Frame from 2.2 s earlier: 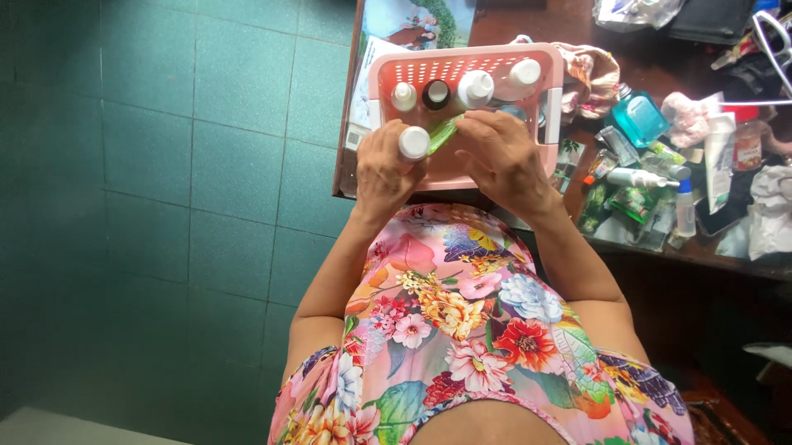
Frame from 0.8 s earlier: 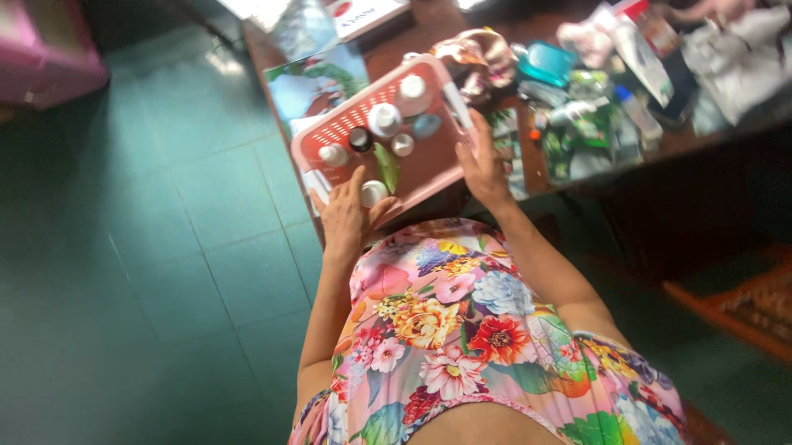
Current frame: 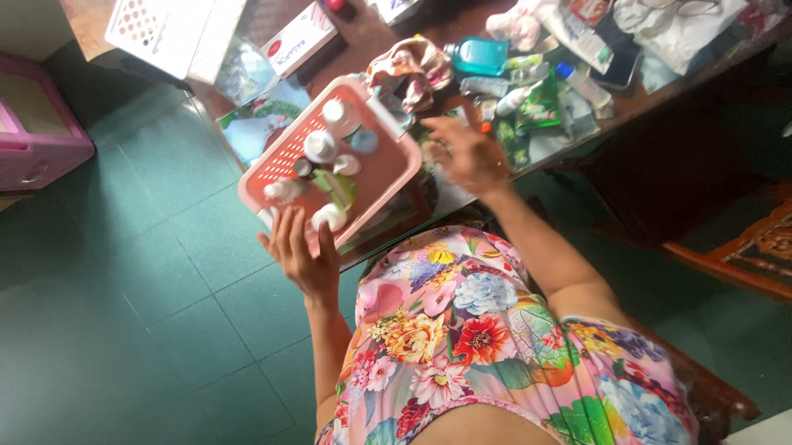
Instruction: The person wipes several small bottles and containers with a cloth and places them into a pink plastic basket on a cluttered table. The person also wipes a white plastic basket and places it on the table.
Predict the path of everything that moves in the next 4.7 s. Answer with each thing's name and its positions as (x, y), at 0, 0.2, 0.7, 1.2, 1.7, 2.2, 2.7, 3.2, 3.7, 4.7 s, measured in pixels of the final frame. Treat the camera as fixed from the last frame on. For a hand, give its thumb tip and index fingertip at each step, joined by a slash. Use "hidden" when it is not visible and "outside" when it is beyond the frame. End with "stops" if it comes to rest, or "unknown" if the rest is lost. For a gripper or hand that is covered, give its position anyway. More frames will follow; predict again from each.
pink plastic basket: (330, 166) (334, 192) (326, 202) (326, 202) (326, 202) (326, 202) (326, 202) (326, 202) (326, 202) (316, 206)
wide white-capped bottle: (329, 219) (334, 236) (328, 241) stops
slim white nozzle bottle: (517, 99) (517, 99) (474, 139) (437, 47) (438, 34) (436, 112) stops
yellow bottle with white cap: hidden hidden hidden hidden hidden hidden outside outside (455, 195) (373, 241)
left hand: (331, 218)/(306, 207) (377, 231)/(366, 224) (419, 225)/(413, 216) (416, 220)/(407, 212) (410, 210)/(401, 200) (412, 214)/(406, 206) (412, 212)/(406, 207) (411, 206)/(406, 199) (469, 208)/(443, 185) (384, 237)/(374, 229)
right hand: (427, 142)/(426, 123) (510, 115)/(517, 91) (485, 140)/(477, 131) (444, 37)/(435, 30) (447, 35)/(447, 0) outside outside outside (459, 201)/(445, 187) (407, 168)/(406, 152)

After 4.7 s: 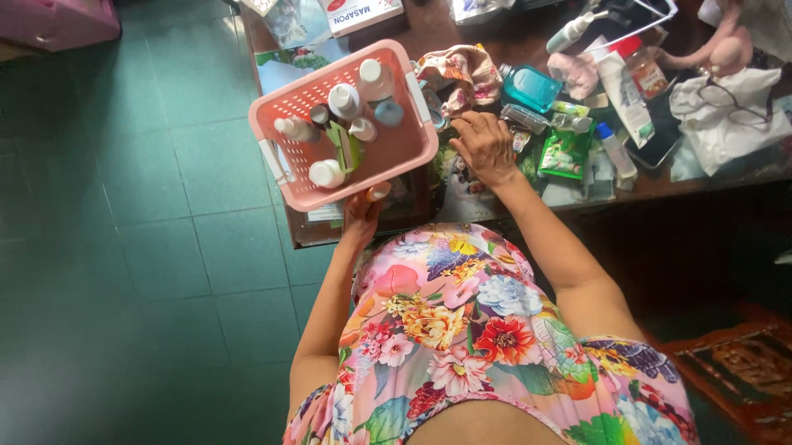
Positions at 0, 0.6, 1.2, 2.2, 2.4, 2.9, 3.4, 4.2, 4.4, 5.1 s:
yellow bottle with white cap: (370, 198) (375, 195) (390, 184) (436, 218) (429, 209) (437, 190) (388, 212) (274, 132) (303, 133) (281, 161)
pink patterned cloth: (459, 78) (461, 79) (517, 140) (373, 294) (415, 263) (410, 275) (381, 283) (485, 231) (514, 238) (517, 193)
left hand: (383, 198)/(376, 186) (392, 208)/(386, 189) (416, 201)/(405, 178) (456, 231)/(453, 184) (437, 212)/(450, 194) (414, 203)/(402, 198) (393, 200)/(397, 173) (298, 127)/(285, 110) (316, 135)/(307, 121) (318, 153)/(308, 123)
right hand: (448, 137)/(455, 120) (457, 109)/(446, 77) (565, 116)/(584, 110) (455, 182)/(448, 150) (432, 182)/(450, 164) (427, 210)/(444, 175) (417, 244)/(416, 190) (545, 200)/(566, 171) (580, 216)/(607, 188) (525, 183)/(559, 135)

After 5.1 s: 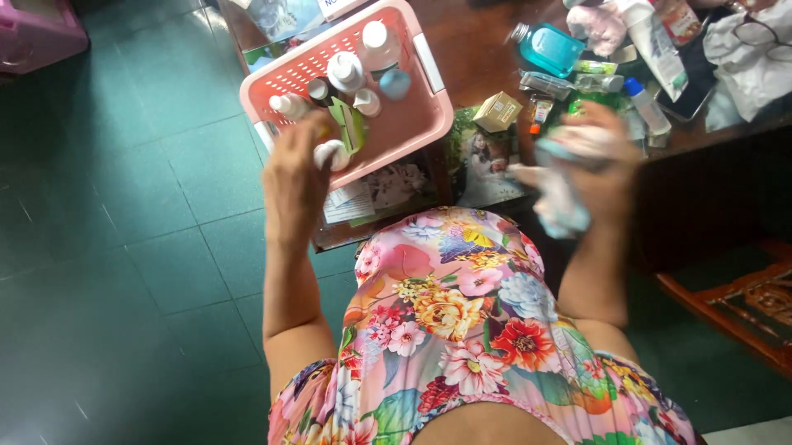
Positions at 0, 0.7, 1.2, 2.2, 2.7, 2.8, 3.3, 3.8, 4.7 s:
pink patterned cloth: (566, 171) (517, 203) (467, 185) (456, 198) (458, 193) (470, 181) (460, 183) (446, 204) (526, 173)
small gold box: (497, 112) (475, 186) (455, 151) (446, 139) (442, 149) (449, 153) (440, 149) (408, 137) (408, 130)
left hand: (339, 147)/(330, 119) (476, 213)/(464, 149) (450, 172)/(453, 140) (430, 167)/(446, 135) (443, 172)/(437, 129) (453, 181)/(452, 147) (441, 180)/(443, 152) (414, 155)/(399, 114) (409, 148)/(405, 108)
right hand: (551, 160)/(585, 108) (508, 200)/(501, 148) (453, 156)/(481, 115) (449, 169)/(469, 118) (456, 166)/(469, 118) (490, 142)/(474, 99) (476, 142)/(470, 104) (459, 176)/(443, 152) (534, 149)/(536, 124)

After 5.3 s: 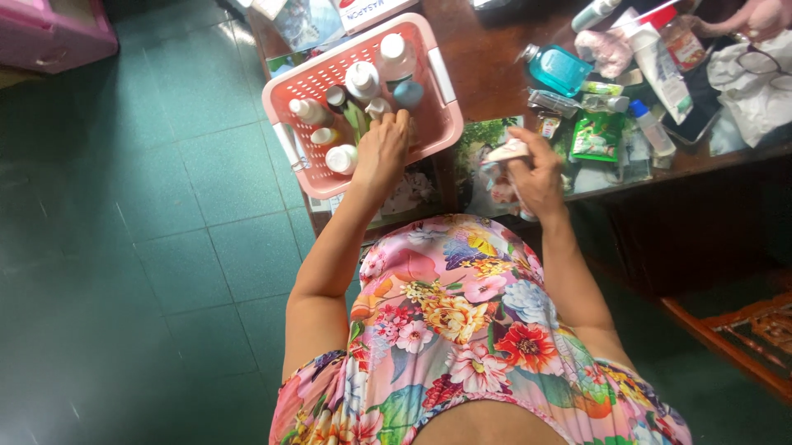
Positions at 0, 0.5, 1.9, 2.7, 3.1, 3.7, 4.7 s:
pink patterned cloth: (506, 171) (494, 142) (483, 147) (458, 125) (472, 142) (465, 147) (436, 157)
teal bottle with silver cap: (558, 69) (531, 36) (372, 207) (354, 298) (346, 303) (342, 324) (301, 332)
left hand: (397, 137)/(400, 129) (431, 190)/(429, 151) (438, 202)/(421, 143) (451, 221)/(434, 147) (438, 199)/(433, 151) (454, 230)/(436, 145) (396, 203)/(403, 140)
right hand: (509, 157)/(505, 131) (518, 62)/(535, 18) (469, 169)/(469, 135) (468, 126)/(460, 95) (455, 163)/(471, 119) (448, 172)/(444, 133) (412, 191)/(431, 126)

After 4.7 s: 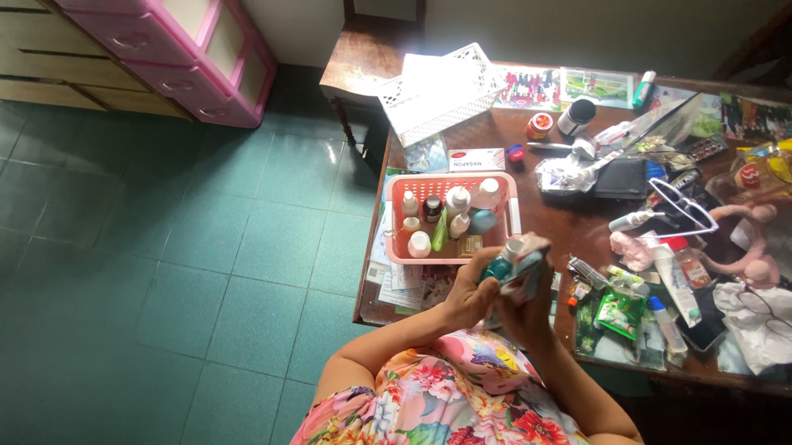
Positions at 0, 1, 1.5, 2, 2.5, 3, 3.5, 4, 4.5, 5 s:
pink patterned cloth: (526, 269) (537, 259) (544, 259) (540, 252) (522, 296) (528, 311) (560, 287) (578, 278) stops
small gold box: (469, 246) (469, 246) (469, 246) (469, 246) (469, 246) (469, 246) (477, 253) (485, 259) (491, 264) (494, 260)
teal bottle with silver cap: (501, 266) (511, 279) (522, 274) (513, 261) (503, 273) (492, 277) (493, 261) (505, 266) (514, 263) (505, 261)
left hand: (497, 281)/(511, 245) (523, 305)/(525, 268) (530, 302)/(530, 266) (521, 278)/(523, 249) (497, 289)/(508, 254) (488, 275)/(487, 246) (507, 272)/(503, 244) (515, 277)/(513, 251) (503, 280)/(501, 248) (501, 282)/(494, 276)
right hand: (499, 287)/(532, 245) (522, 287)/(535, 266) (530, 283)/(543, 255) (526, 279)/(548, 251) (500, 308)/(517, 274) (494, 334)/(512, 305) (543, 301)/(561, 272) (498, 272)/(505, 248) (515, 259)/(525, 252) (501, 268)/(514, 264)

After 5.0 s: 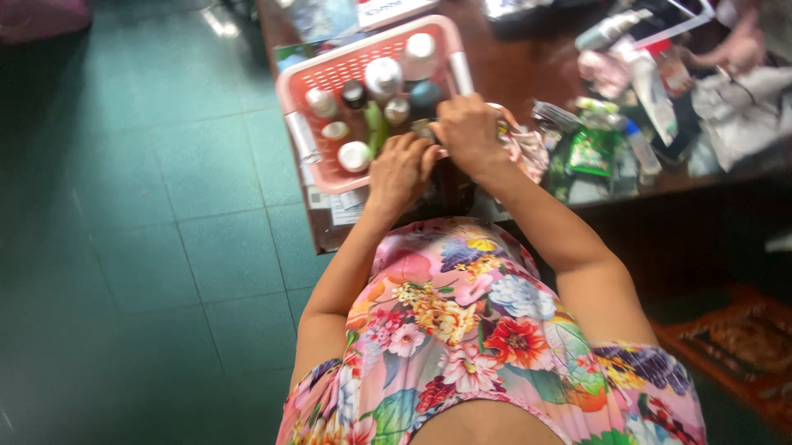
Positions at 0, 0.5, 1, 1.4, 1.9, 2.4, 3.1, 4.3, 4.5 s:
pink patterned cloth: (522, 148) (522, 148) (522, 148) (522, 148) (476, 135) (521, 153) (488, 146) (497, 154) (489, 148)
small gold box: (421, 130) (413, 131) (409, 144) stops
small clear bottle with white cap: (599, 120) (599, 120) (586, 95) (546, 135) (463, 191) (466, 171) (508, 196) (500, 172) (480, 164)
left hand: (437, 151)/(429, 144) (417, 154)/(411, 142) (416, 150)/(408, 135) (464, 201)/(456, 160) (466, 207)/(461, 185) (423, 164)/(442, 148) (461, 186)/(465, 142) (478, 184)/(459, 137) (471, 179)/(449, 140)
right hand: (435, 126)/(448, 117) (505, 98)/(505, 89) (574, 112)/(576, 91) (525, 155)/(530, 132) (468, 158)/(473, 125) (510, 160)/(511, 135) (503, 157)/(496, 127) (464, 174)/(473, 161) (473, 159)/(482, 145)

